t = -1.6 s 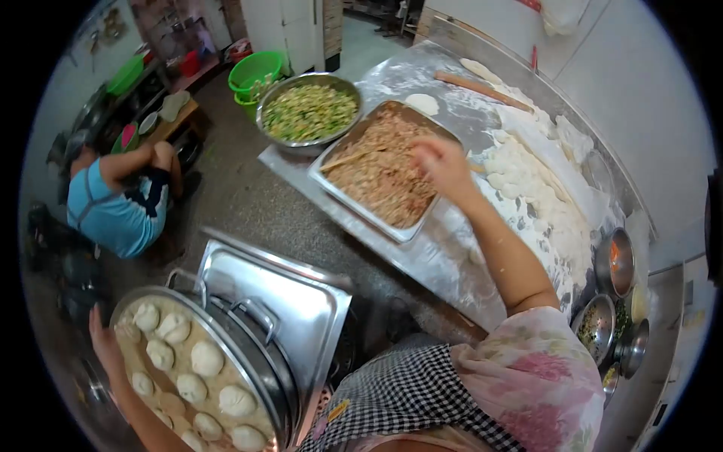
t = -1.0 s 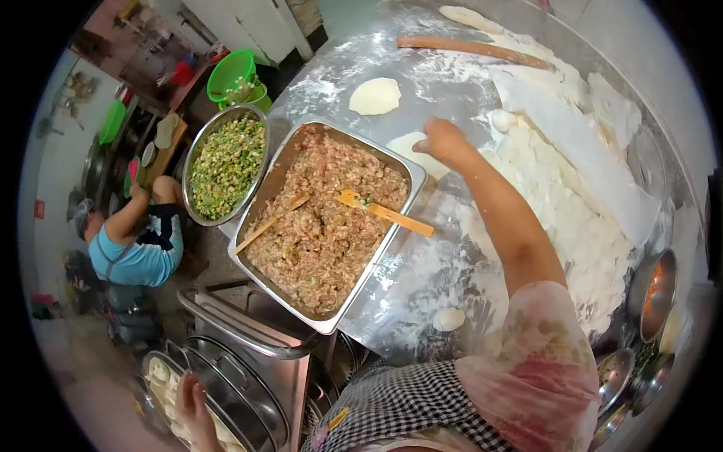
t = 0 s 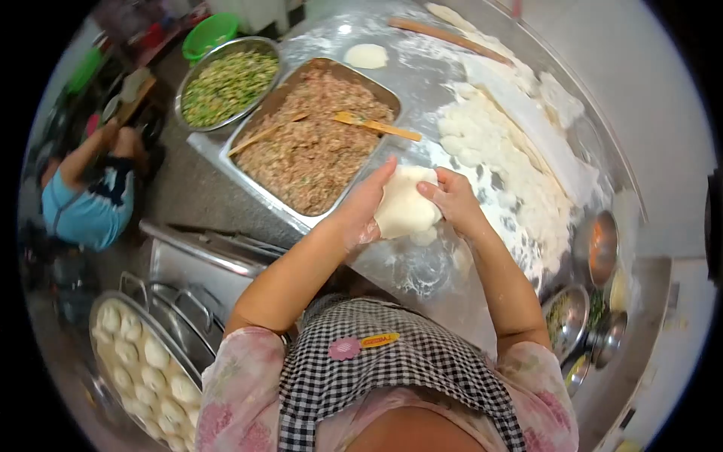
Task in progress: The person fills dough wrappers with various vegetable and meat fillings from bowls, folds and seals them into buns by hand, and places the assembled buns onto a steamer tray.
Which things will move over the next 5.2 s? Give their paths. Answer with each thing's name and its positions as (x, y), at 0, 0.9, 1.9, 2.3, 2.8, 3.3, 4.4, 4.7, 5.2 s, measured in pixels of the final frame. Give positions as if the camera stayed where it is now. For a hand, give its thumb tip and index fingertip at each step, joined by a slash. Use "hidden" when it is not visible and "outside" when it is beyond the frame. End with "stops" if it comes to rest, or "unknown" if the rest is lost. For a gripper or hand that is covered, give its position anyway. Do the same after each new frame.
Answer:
large flat dough wrapper: (404, 202) (256, 211) (299, 126) (294, 126) (318, 153) (307, 210) (302, 363) (286, 386) (175, 397)
yellow bamboo filling spatula: (376, 125) (359, 99) (342, 113) (329, 129) (376, 117) stops
left hand: (386, 153)/(421, 170) (259, 186)/(265, 187) (320, 106)/(313, 99) (320, 121)/(304, 93) (326, 169)/(313, 117) (276, 251)/(267, 197) (293, 405)/(296, 390) (255, 417)/(270, 399) (144, 415)/(155, 404)
right hand: (424, 180)/(421, 180) (377, 111)/(380, 113) (357, 120)/(344, 114) (368, 131)/(339, 114) (309, 174)/(303, 117) (331, 221)/(322, 194) (302, 403)/(283, 383) (267, 413)/(257, 396) (151, 414)/(150, 403)

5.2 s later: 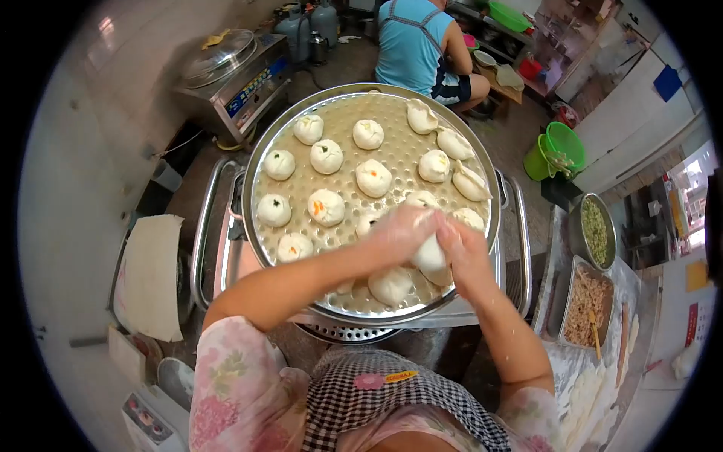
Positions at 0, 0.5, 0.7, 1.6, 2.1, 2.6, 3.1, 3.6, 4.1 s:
large flat dough wrapper: (429, 251) (402, 143) (404, 146) (463, 149) (463, 149) (463, 149) (463, 149) (463, 149) hidden
left hand: (443, 215)/(437, 228) (397, 117)/(401, 109) (397, 126)/(405, 121) (437, 108)/(459, 106) (554, 435)/(558, 433) (557, 451)/(558, 450) (517, 422)/(527, 418) (516, 425)/(520, 422) (515, 437)/(532, 421)
right hand: (441, 226)/(429, 216) (407, 141)/(423, 142) (405, 146)/(417, 149) (502, 386)/(508, 379) outside outside (509, 437)/(513, 430) (527, 433)/(540, 427) outside/(510, 447)

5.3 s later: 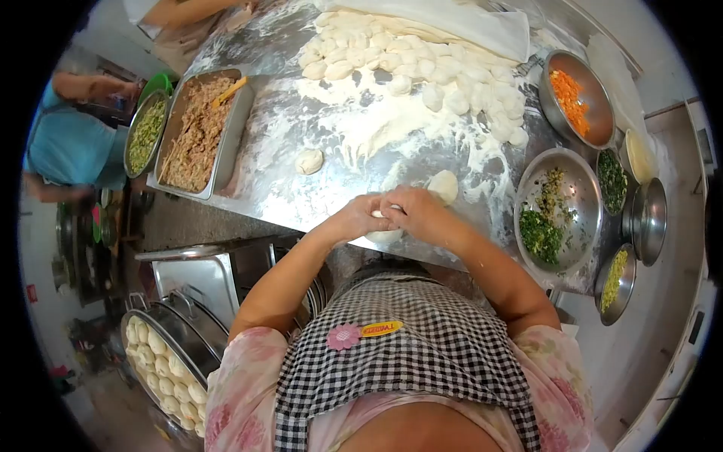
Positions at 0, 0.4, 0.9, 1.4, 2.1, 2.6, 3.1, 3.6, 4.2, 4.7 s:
yellow bamboo filling spatula: (230, 90) (230, 90) (230, 90) (230, 90) (230, 90) (230, 90) (230, 90) (227, 93) (290, 96) (622, 263)
small round dough piece: (384, 228) (382, 202) (393, 192) (403, 189) (530, 221) (518, 241) (330, 236) (206, 294) (226, 237) (514, 244)
left hand: (395, 223)/(402, 206) (383, 182)/(380, 174) (413, 177)/(408, 151) (393, 177)/(394, 172) (544, 234)/(542, 221) (537, 246)/(536, 236) (357, 245)/(350, 229) (209, 290)/(207, 283) (259, 217)/(256, 212) (539, 245)/(534, 231)
right hand: (390, 214)/(388, 210) (461, 179)/(463, 164) (443, 210)/(445, 194) (419, 192)/(414, 191) (591, 248)/(590, 237) (604, 223)/(600, 215) (438, 169)/(429, 158) (239, 86)/(226, 85) (313, 116)/(312, 114) (614, 285)/(613, 276)

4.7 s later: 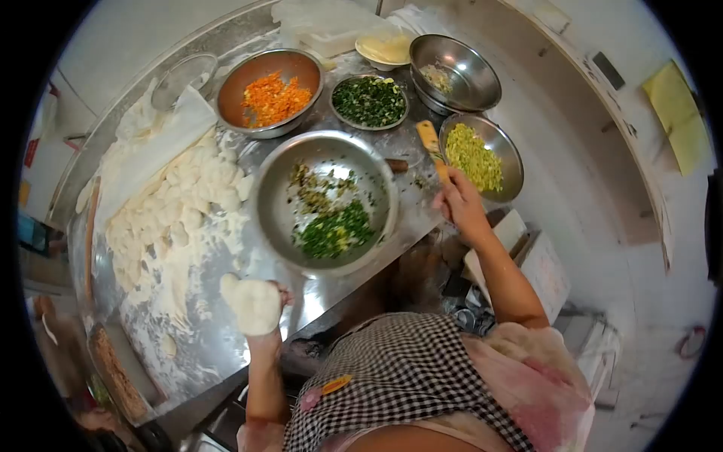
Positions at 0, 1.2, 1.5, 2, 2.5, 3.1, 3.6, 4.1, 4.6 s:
yellow bamboo filling spatula: (434, 151) (467, 87) (450, 88) (447, 77) (448, 79) (446, 83) (450, 83) (455, 81) (455, 72)
small round dough piece: (253, 304) (276, 177) (340, 127) (433, 61) (436, 56) (431, 75) (434, 75) (437, 77) (430, 69)
left hand: (279, 278)/(271, 269) (301, 168)/(288, 160) (361, 127)/(352, 120) (449, 64)/(443, 64) (451, 60)/(443, 57) (438, 79)/(422, 72) (437, 82)/(426, 69) (442, 83)/(426, 67) (434, 75)/(420, 63)
right hand: (446, 180)/(438, 172) (486, 102)/(477, 94) (459, 91)/(452, 88) (462, 81)/(455, 78) (467, 81)/(457, 76) (462, 85)/(453, 79) (466, 86)/(456, 80) (473, 83)/(466, 83) (475, 76)/(465, 71)

